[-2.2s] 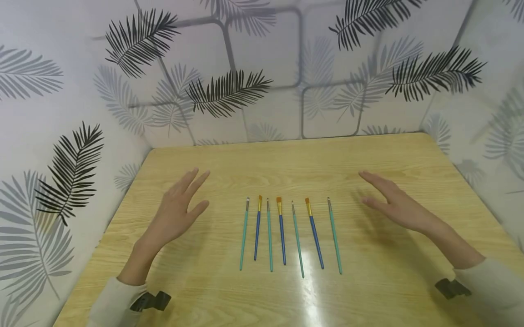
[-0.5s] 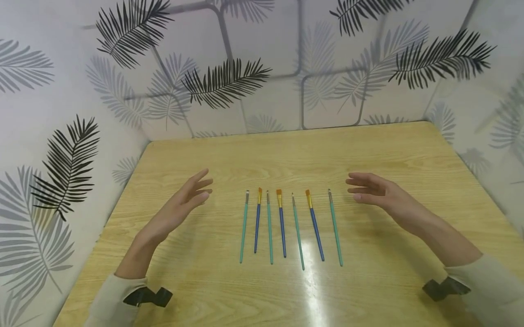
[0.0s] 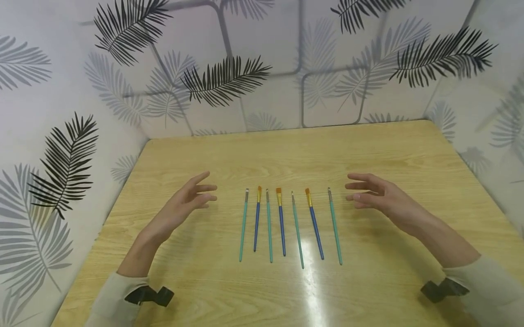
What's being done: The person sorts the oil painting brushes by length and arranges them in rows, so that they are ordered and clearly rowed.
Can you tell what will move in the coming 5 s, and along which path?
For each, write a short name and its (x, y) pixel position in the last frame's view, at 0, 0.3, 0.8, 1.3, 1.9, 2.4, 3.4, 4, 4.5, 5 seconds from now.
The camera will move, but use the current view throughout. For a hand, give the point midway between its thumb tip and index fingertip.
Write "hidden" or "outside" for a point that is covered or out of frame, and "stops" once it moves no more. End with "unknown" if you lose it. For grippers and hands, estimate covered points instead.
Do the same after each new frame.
left hand: (215, 182) (218, 183) (223, 189) (225, 194) (234, 199) (241, 201) (247, 202) (252, 204) (254, 204) (257, 206)
right hand: (345, 184) (343, 185) (340, 188) (338, 188) (334, 193) (326, 198) (317, 204) (315, 205) stops

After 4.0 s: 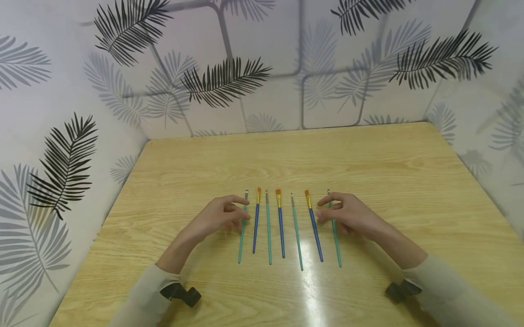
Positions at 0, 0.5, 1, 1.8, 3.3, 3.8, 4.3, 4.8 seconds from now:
left hand: (251, 205) (253, 205) (256, 208) (259, 208) (261, 207) (260, 211) stops
right hand: (314, 207) (314, 207) (313, 208) (312, 212) (310, 217) stops

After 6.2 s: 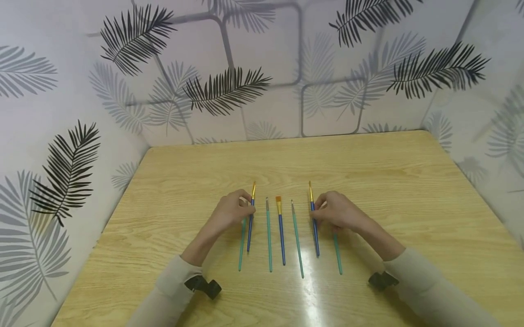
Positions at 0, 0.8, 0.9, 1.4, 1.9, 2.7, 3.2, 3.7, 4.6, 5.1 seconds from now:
blue paintbrush with gold ferrule: (251, 216) (248, 209) (248, 208) (249, 205) (250, 202) (251, 197) (251, 191) (249, 184) (249, 179) (251, 173)
blue paintbrush with gold ferrule: (314, 218) (310, 210) (310, 210) (308, 208) (307, 202) (304, 194) (300, 189) (293, 184) (287, 178) (285, 173)
left hand: (255, 202) (252, 195) (252, 195) (253, 193) (255, 190) (256, 185) (255, 181) (254, 174) (253, 168) (255, 166)
right hand: (310, 210) (306, 203) (306, 202) (305, 202) (304, 195) (301, 188) (298, 184) (291, 180) (285, 175) (285, 171)

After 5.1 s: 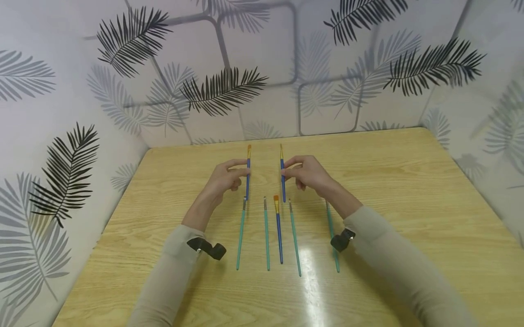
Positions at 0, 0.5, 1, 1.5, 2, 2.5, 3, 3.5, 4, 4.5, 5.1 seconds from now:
blue paintbrush with gold ferrule: (282, 173) (283, 171) (281, 168) (277, 167) (273, 169) (269, 171) stops
right hand: (282, 170) (282, 168) (281, 166) (277, 165) (273, 166) (270, 169) stops

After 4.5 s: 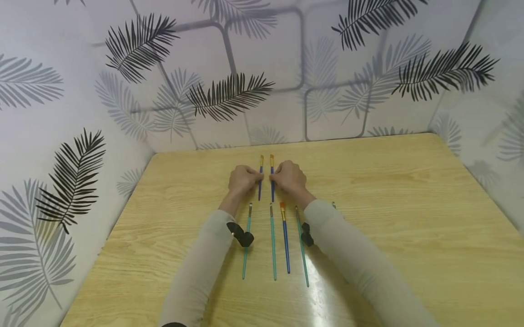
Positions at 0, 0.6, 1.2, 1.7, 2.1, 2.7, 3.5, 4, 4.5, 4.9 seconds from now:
left hand: (263, 176) (262, 175) (258, 173) (259, 170) (259, 172) (264, 175) (262, 184) (261, 188) (261, 196) (265, 203)
right hand: (274, 177) (275, 175) (280, 171) (282, 169) (283, 170) (283, 173) (286, 179) (286, 183) (287, 187) (287, 192)

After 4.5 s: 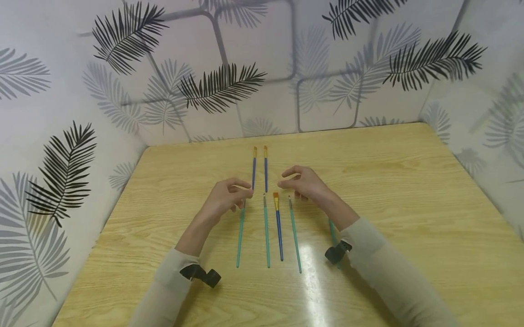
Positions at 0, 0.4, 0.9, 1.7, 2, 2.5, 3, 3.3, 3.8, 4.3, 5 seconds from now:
left hand: (255, 188) (259, 195) (263, 199) (264, 205) (264, 206) (265, 209) (266, 211) (267, 212) (268, 214) (267, 220) (261, 222)
right hand: (280, 179) (280, 184) (279, 191) (278, 199) (278, 202) (278, 206) (278, 209) (278, 214) (278, 217) (277, 219) (280, 216)

